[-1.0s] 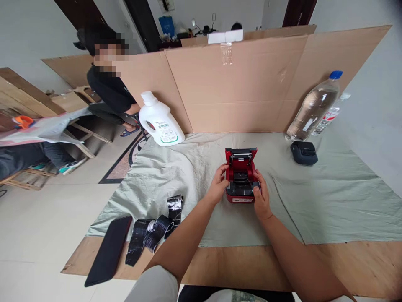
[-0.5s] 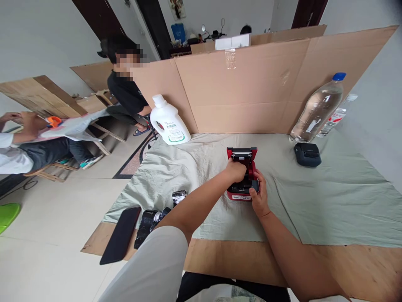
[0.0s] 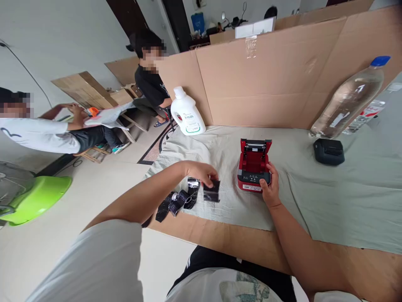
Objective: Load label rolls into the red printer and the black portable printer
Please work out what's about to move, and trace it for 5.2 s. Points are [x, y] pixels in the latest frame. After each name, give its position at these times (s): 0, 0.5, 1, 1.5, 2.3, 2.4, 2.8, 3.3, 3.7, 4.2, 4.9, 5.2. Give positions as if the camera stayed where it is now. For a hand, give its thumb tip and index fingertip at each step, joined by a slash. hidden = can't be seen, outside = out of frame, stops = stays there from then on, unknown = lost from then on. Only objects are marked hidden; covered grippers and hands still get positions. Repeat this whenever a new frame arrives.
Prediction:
red and black label printer: [254, 169] [253, 168] [253, 168] [253, 167] [254, 166] [254, 166] [253, 167] [254, 166] [253, 167] [252, 166] [253, 168] [238, 156]
black label roll: [212, 190] [201, 187] stops
black label roll: [193, 186] [195, 182] [208, 176] [253, 169] [252, 173] [251, 173] [251, 171] [251, 172] [249, 175] hidden hidden hidden
left hand: [212, 189]/[216, 186] [196, 181]/[201, 177] [212, 176]/[220, 170] [255, 167]/[260, 162] [258, 167]/[256, 166] [259, 162]/[257, 165] [244, 149]/[246, 139] [242, 158]/[241, 144] [239, 153]/[246, 146] [245, 175]/[246, 164] [244, 173]/[240, 163] [226, 157]/[224, 148]
right hand: [261, 179]/[267, 165] [261, 178]/[267, 165] [260, 176]/[267, 165] [254, 184]/[252, 178] [254, 181]/[253, 177] [253, 182]/[253, 178] [256, 181]/[254, 178] [256, 181]/[255, 179] [255, 181]/[255, 178] [250, 180]/[262, 168] [253, 177]/[267, 165] [232, 172]/[242, 159]

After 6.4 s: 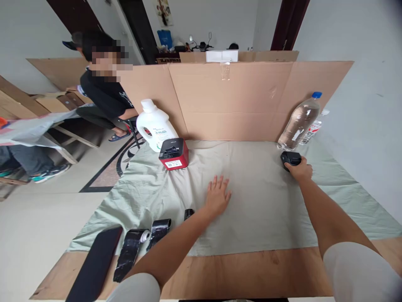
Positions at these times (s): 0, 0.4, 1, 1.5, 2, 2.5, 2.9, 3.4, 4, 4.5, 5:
black portable printer: [291, 159] [248, 188] [238, 204] [239, 205] [239, 204] [239, 205] [239, 206] [239, 205] [240, 202] [241, 201] [238, 204]
left hand: [229, 191]/[228, 180] [231, 207]/[231, 193] [224, 202]/[227, 192] [228, 201]/[229, 187] [227, 203]/[231, 187] [228, 203]/[231, 187] [228, 203]/[231, 187] [229, 203]/[232, 189] [232, 196]/[236, 188] [244, 197]/[243, 198] [243, 199]/[242, 190]
right hand: [285, 163]/[302, 158] [247, 195]/[259, 178] [235, 221]/[240, 202] [234, 221]/[240, 203] [233, 219]/[239, 205] [232, 219]/[239, 201] [232, 219]/[239, 206] [232, 220]/[239, 204] [237, 215]/[248, 195] [233, 220]/[247, 195] [233, 221]/[247, 194]

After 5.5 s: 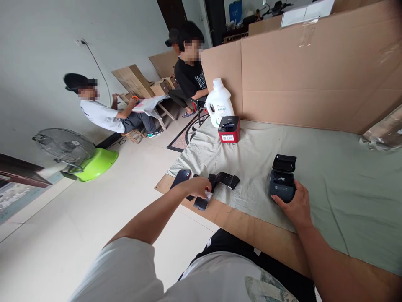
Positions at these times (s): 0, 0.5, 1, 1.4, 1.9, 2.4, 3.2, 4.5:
black portable printer: [283, 180] [283, 181] [283, 180] [288, 180] [288, 179] [286, 179] [288, 184] [346, 163]
black label roll with white core: [196, 185] [197, 186] [242, 179] [292, 182] [292, 182] [287, 184] hidden hidden
left hand: [206, 196]/[210, 194] [196, 182]/[203, 178] [245, 179]/[250, 171] [291, 182]/[297, 178] [285, 182]/[289, 175] [289, 182]/[286, 179] [280, 177]/[283, 164] [278, 201]/[282, 190]
right hand: [273, 195]/[294, 179] [274, 195]/[294, 179] [274, 194]/[294, 179] [281, 194]/[298, 181] [290, 192]/[290, 188] [286, 193]/[288, 188] [286, 193]/[291, 188] [336, 171]/[356, 161]

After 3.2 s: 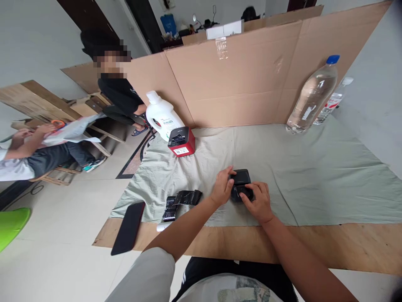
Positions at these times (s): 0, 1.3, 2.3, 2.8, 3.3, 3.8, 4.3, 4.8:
red and black label printer: [182, 142] [182, 142] [182, 142] [206, 142] [240, 175] stops
black portable printer: [241, 185] [280, 150] [301, 143] stops
left hand: [232, 180]/[234, 166] [241, 201]/[243, 189] [161, 143]/[165, 144] [194, 146]/[195, 141] [226, 186]/[224, 175] [224, 180]/[220, 167] [225, 184]/[229, 170] [226, 181]/[223, 158]
right hand: [242, 193]/[246, 186] [276, 158]/[286, 147] [189, 152]/[194, 140] [211, 162]/[215, 147] [249, 207]/[255, 187] [250, 182]/[244, 174] [244, 186]/[243, 183] [244, 186]/[254, 170]

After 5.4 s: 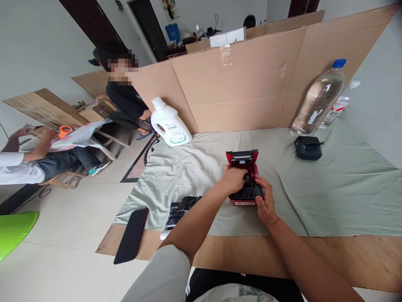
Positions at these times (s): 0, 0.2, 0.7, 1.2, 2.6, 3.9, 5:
black label roll: [191, 202] [191, 202] [191, 202] [191, 202] [253, 203] [244, 187] [244, 191]
black label roll: [244, 182] [244, 181] [218, 180] [169, 195] stops
left hand: [244, 180]/[248, 175] [244, 181]/[245, 179] [219, 180]/[222, 170] [172, 196]/[176, 186] [250, 203]/[245, 192] [235, 158]/[235, 149] [232, 193]/[234, 181]
right hand: [258, 197]/[256, 181] [258, 195]/[255, 181] [257, 195]/[254, 182] [256, 194]/[254, 182] [258, 202]/[255, 188] [246, 201]/[245, 195] [242, 199]/[251, 180]

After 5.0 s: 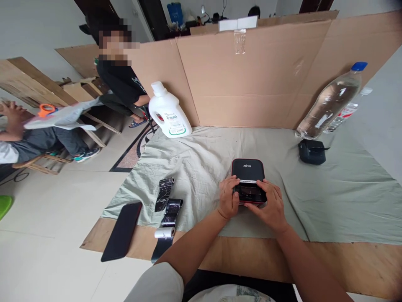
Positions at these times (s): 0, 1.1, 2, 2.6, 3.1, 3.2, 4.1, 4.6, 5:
red and black label printer: [248, 181] [186, 144] stops
black portable printer: [312, 152] [312, 152] [282, 167] [241, 189] [241, 190] [241, 190] [241, 190] [241, 186] [243, 186]
left hand: [237, 194]/[239, 181] [174, 145]/[173, 145] [245, 198]/[247, 186] [228, 182]/[233, 174] [229, 187]/[237, 172] [229, 187]/[237, 172] [230, 188]/[236, 172] [229, 187]/[234, 177] [234, 180]/[238, 178]

